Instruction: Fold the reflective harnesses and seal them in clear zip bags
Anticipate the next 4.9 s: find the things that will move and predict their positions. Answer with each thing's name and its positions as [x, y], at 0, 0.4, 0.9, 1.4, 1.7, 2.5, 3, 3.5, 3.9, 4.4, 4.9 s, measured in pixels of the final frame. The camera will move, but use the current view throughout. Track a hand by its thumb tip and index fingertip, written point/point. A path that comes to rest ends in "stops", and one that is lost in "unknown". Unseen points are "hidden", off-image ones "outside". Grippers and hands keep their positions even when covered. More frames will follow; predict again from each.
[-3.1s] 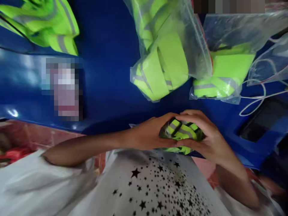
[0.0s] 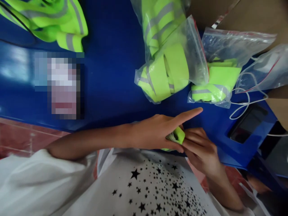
clear zip bag with folded neon harness: [173, 138] [163, 133] [156, 126] [167, 123] [171, 120] [169, 116] [171, 120] [171, 122] [169, 127] [168, 131] [165, 134]
left hand: [184, 151]/[201, 109] [186, 145]/[193, 96] [183, 138]/[194, 84] [178, 124]/[185, 110] [174, 107]/[186, 109] [162, 95]/[173, 97] [174, 121]/[182, 101] [176, 125]/[180, 101] [177, 131]/[182, 110] [177, 134]/[185, 109] [175, 139]/[187, 112]
right hand: [180, 143]/[175, 145] [186, 147]/[177, 132] [176, 132]/[166, 123] [197, 122]/[202, 111] [191, 120]/[194, 103] [198, 114]/[202, 113] [195, 113]/[197, 114] [190, 114]/[191, 112] [187, 117]/[187, 117] [184, 116]/[184, 117] [177, 121]/[177, 120]

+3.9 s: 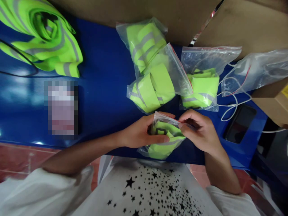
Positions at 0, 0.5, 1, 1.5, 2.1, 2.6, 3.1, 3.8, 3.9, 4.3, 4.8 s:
clear zip bag with folded neon harness: [163, 136] [162, 139] [160, 143] [162, 144] [165, 140] [160, 142] [160, 140] [157, 141] [155, 141] [153, 142] [150, 143]
left hand: [170, 139]/[174, 118] [171, 142]/[177, 117] [170, 147]/[180, 119] [169, 146]/[174, 133] [175, 134]/[175, 127] [171, 134]/[167, 136] [170, 126]/[171, 122] [166, 122]/[167, 123] [166, 122]/[167, 124] [165, 123]/[167, 123] [164, 125]/[163, 125]
right hand: [179, 125]/[179, 125] [176, 124]/[176, 125] [170, 129]/[170, 128] [168, 128]/[169, 126] [173, 127]/[173, 123] [176, 123]/[175, 119] [171, 125]/[172, 123] [169, 127]/[169, 125] [169, 126]/[168, 125] [167, 126]/[168, 124] [169, 132]/[170, 130]

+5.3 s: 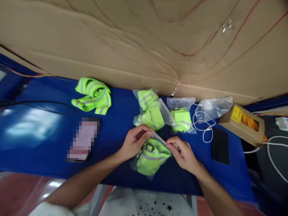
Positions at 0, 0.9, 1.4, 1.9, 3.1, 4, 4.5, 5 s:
clear zip bag with folded neon harness: [151, 156] [117, 113] [108, 119] [75, 154] stops
neon reflective harness with black buckle: [93, 95] [93, 95] [93, 95] [93, 95] [92, 96] [146, 129] [159, 127] [167, 140]
clear zip bag with rolled neon harness: [154, 117] [154, 117] [141, 114] [146, 114] [129, 145] stops
left hand: [152, 134]/[152, 134] [123, 98]/[115, 90] [126, 101]/[119, 88] [155, 127]/[160, 116] [91, 90]/[83, 81] [130, 90]/[144, 95] [164, 127]/[161, 95] [99, 146]/[106, 126]
right hand: [168, 146]/[166, 146] [167, 136]/[169, 124] [151, 120]/[145, 109] [169, 122]/[176, 109] [173, 125]/[176, 114] [138, 128]/[142, 95] [164, 130]/[173, 89] [171, 130]/[176, 110]

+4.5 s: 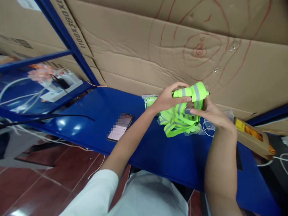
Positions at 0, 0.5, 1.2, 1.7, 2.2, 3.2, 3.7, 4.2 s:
neon reflective harness with black buckle: [184, 110] [189, 121] [186, 122] [194, 118] [186, 115] [184, 122] [182, 124] [181, 127]
left hand: [193, 99]/[190, 89] [149, 117]/[150, 110] [170, 117]/[171, 101] [194, 107]/[206, 93] [190, 89]/[188, 91] [187, 102]/[193, 97] [182, 98]/[180, 106] [187, 111]/[190, 102]
right hand: [190, 108]/[193, 91] [194, 107]/[195, 100] [191, 108]/[191, 100] [208, 100]/[210, 86] [200, 102]/[208, 82] [200, 100]/[207, 83] [192, 107]/[190, 100] [189, 109]/[185, 98]

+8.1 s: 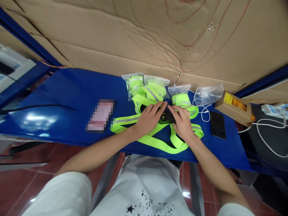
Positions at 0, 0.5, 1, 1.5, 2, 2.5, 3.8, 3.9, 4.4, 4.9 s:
neon reflective harness with black buckle: [160, 122] [161, 121] [161, 121] [161, 122] [172, 121] [168, 125] [180, 124] [176, 126] [165, 139] [165, 136]
left hand: [158, 114]/[166, 103] [155, 111]/[165, 101] [155, 114]/[166, 102] [157, 116]/[167, 104] [172, 134]/[176, 97] [173, 116]/[171, 114] [193, 124]/[198, 118] [190, 122]/[189, 117] [177, 126]/[178, 125] [172, 122]/[176, 119]
right hand: [176, 119]/[169, 106] [178, 120]/[171, 105] [180, 121]/[171, 105] [177, 121]/[169, 107] [186, 118]/[189, 96] [174, 114]/[172, 112] [197, 98]/[203, 87] [191, 102]/[197, 91] [177, 116]/[174, 110] [180, 120]/[172, 106]

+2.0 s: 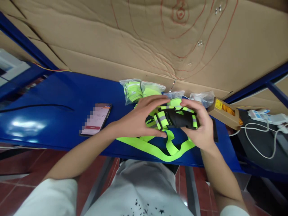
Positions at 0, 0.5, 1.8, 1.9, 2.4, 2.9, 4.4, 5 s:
neon reflective harness with black buckle: [167, 125] [164, 129] [175, 127] [171, 130] [161, 143] [161, 140] [163, 136] [158, 131]
left hand: [167, 137]/[171, 103] [168, 120]/[166, 118] [186, 127]/[191, 122] [184, 126]/[183, 121] [172, 130]/[173, 129] [167, 126]/[171, 123] [155, 118]/[170, 116] [156, 122]/[168, 125]
right hand: [180, 122]/[182, 102] [170, 118]/[168, 116] [189, 104]/[194, 94] [184, 107]/[189, 98] [172, 120]/[169, 114] [175, 124]/[168, 111] [167, 124]/[169, 116] [171, 128]/[162, 125]

